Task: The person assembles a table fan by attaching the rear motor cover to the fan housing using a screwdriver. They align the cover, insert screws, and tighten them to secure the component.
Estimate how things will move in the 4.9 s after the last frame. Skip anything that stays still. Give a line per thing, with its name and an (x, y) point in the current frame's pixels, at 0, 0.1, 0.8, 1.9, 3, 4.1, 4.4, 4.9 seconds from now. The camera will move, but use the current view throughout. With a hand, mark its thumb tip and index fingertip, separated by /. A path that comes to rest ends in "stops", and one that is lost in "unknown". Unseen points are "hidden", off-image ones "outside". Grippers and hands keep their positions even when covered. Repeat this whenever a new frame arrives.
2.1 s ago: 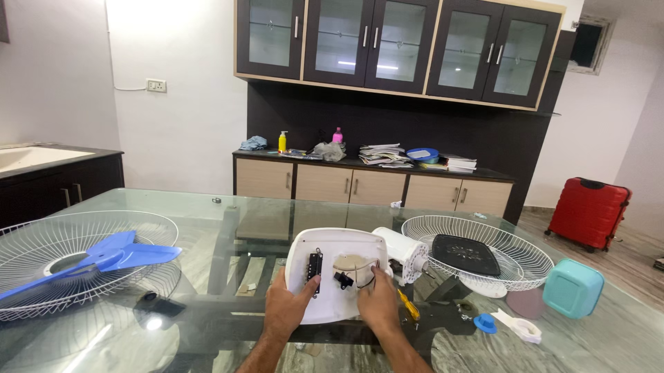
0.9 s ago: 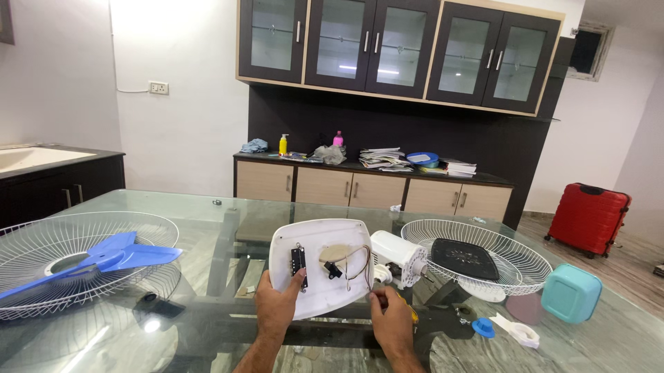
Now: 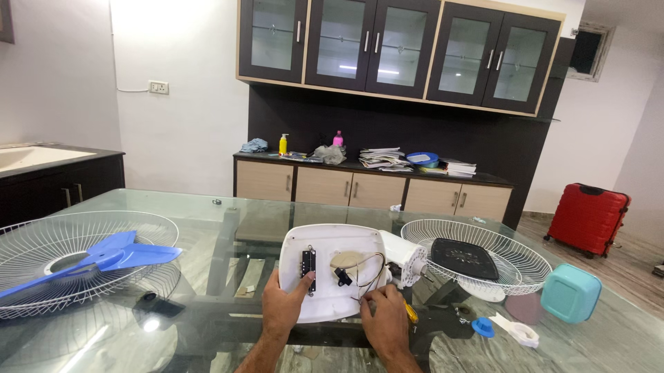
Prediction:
white plastic fan base housing: (332, 271) (333, 272) (329, 271) (324, 254) (322, 265) (323, 270) (321, 271) (319, 267)
left hand: (313, 276)/(297, 278) (313, 275)/(298, 276) (312, 275)/(293, 276) (311, 266)/(285, 255) (297, 266)/(281, 266) (246, 249)/(238, 252) (293, 273)/(285, 274) (276, 260)/(284, 268)
right hand: (363, 305)/(367, 299) (364, 303)/(367, 299) (371, 297)/(371, 291) (367, 288)/(368, 284) (367, 299)/(368, 296) (369, 302)/(370, 298) (368, 301)/(369, 298) (465, 251)/(468, 248)

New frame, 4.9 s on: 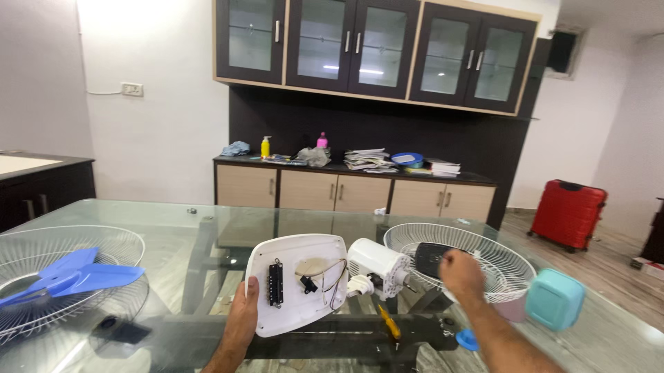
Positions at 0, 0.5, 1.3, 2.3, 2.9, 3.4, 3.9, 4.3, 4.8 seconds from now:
white plastic fan base housing: (297, 283) (279, 307) (279, 285) (293, 325) (274, 338) (284, 333) (294, 297) (259, 289) (287, 256)
black vented cover plate: (434, 259) (457, 274) (464, 198) (323, 273) (309, 289) (309, 281) (361, 286) (308, 300) (297, 308)
left hand: (252, 277)/(261, 285) (223, 302)/(241, 300) (224, 287)/(240, 286) (251, 288)/(263, 296) (250, 289)/(268, 304) (245, 288)/(262, 294) (248, 287)/(266, 296) (248, 289)/(259, 280) (283, 299)/(263, 287)
right hand: (443, 260)/(446, 257) (487, 292)/(499, 296) (492, 213)/(490, 217) (369, 317)/(364, 298) (363, 309)/(361, 279) (371, 283)/(369, 263) (391, 234)/(381, 215) (286, 265)/(279, 256) (308, 255)/(309, 239)

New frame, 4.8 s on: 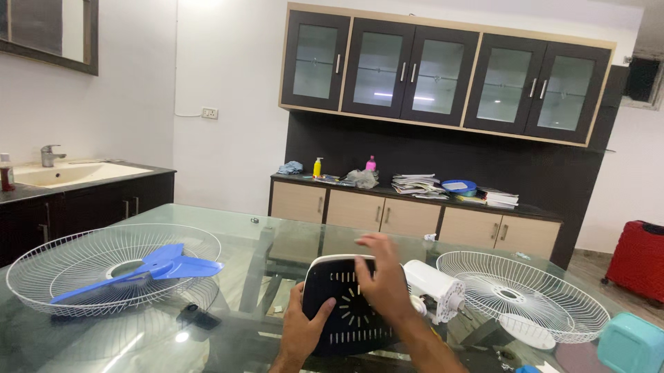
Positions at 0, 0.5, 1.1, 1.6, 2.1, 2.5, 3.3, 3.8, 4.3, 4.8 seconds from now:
white plastic fan base housing: (337, 259) (354, 258) (360, 259) (359, 257) (362, 257) (361, 300) (359, 301) stops
left hand: (331, 300)/(312, 286) (326, 296)/(314, 291) (325, 298)/(312, 267) (327, 294)/(307, 266) (327, 297)/(309, 265) (322, 296)/(306, 264) (313, 294)/(308, 264) (315, 294)/(308, 264) (317, 294)/(304, 275) (320, 298)/(300, 265)
right hand: (358, 260)/(361, 244) (387, 316)/(407, 300) (391, 316)/(411, 294) (389, 322)/(413, 299) (391, 321)/(418, 294) (396, 315)/(416, 303) (403, 314)/(411, 301) (397, 318)/(408, 304) (395, 319)/(406, 301) (401, 318)/(412, 291)

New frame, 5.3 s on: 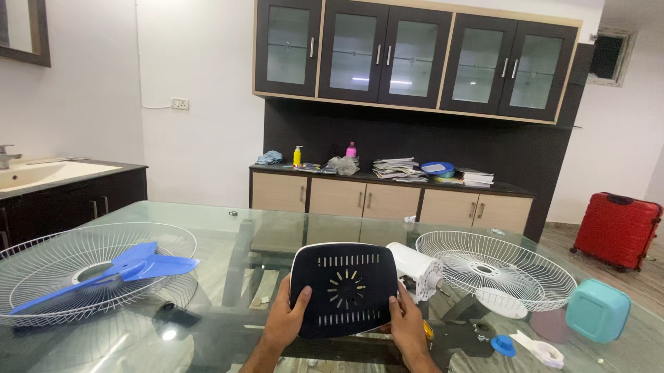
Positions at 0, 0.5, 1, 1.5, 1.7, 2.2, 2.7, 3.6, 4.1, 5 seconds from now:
white plastic fan base housing: (343, 289) (347, 290) (344, 282) (318, 269) (321, 270) (321, 272) (320, 271) (318, 268) (323, 266) (334, 271)
black vented cover plate: (344, 290) (348, 292) (344, 278) (319, 267) (323, 268) (323, 270) (322, 269) (320, 267) (325, 264) (336, 269)
left hand: (308, 286)/(302, 272) (314, 299)/(307, 284) (316, 296)/(302, 274) (305, 288)/(290, 285) (306, 290)/(289, 285) (305, 291)/(288, 285) (304, 291)/(288, 283) (302, 288)/(288, 284) (304, 283)/(290, 278) (309, 290)/(298, 288)
right hand: (391, 298)/(396, 285) (395, 296)/(399, 286) (388, 291)/(379, 300) (396, 286)/(398, 276) (421, 279)/(414, 275) (439, 282)/(437, 277) (492, 267)/(471, 261) (421, 329)/(425, 327) (324, 307)/(320, 305) (331, 309)/(331, 304)

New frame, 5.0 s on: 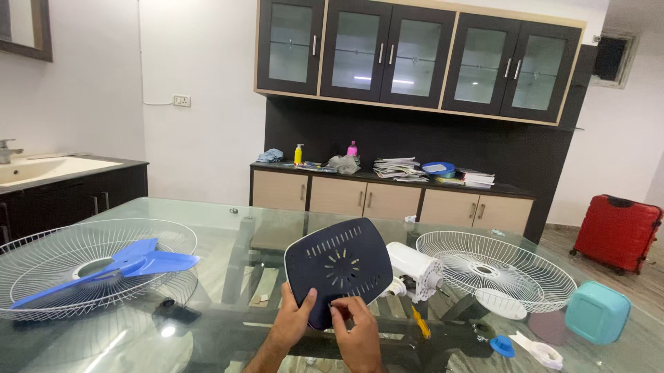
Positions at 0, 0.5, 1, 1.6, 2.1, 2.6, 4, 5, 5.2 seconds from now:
yellow screwdriver: (420, 322) (420, 322) (420, 322) (420, 322) (420, 322) (420, 322) (420, 322) (423, 306) (423, 303)
small metal screw: (331, 306) (318, 320) hidden hidden hidden hidden hidden hidden hidden
left hand: (312, 291)/(301, 289) (308, 285)/(299, 285) (314, 290)/(301, 286) (314, 289)/(300, 283) (316, 287)/(301, 281) (317, 287)/(303, 277) stops
right hand: (334, 310)/(334, 305) (320, 323)/(321, 320) (320, 325)/(324, 326) (323, 323)/(326, 323) (325, 319)/(325, 321) (322, 318)/(326, 324) (324, 316)/(323, 315) (418, 308)/(433, 311) (427, 309)/(435, 310)

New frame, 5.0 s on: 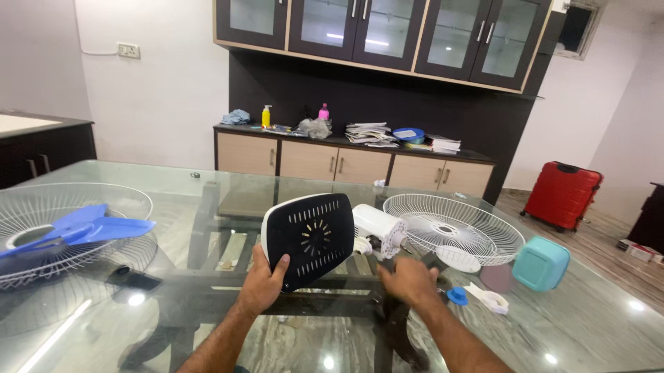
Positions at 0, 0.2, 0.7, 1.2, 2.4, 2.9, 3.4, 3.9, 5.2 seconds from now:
white plastic fan base housing: (306, 241) (307, 240) (290, 234) (293, 234) stops
black vented cover plate: (311, 240) (311, 239) (297, 231) (301, 233) stops
yellow screwdriver: (386, 268) (387, 267) (319, 282) (310, 281) (304, 288) (303, 287) (300, 284) (308, 293) (297, 288)
right hand: (382, 271)/(396, 273) (391, 272)/(399, 273) (324, 287)/(325, 278) (316, 286)/(313, 274) (311, 291)/(312, 290) (311, 292)/(317, 299) (306, 290)/(310, 285) (308, 297)/(316, 291) (301, 284)/(309, 300)

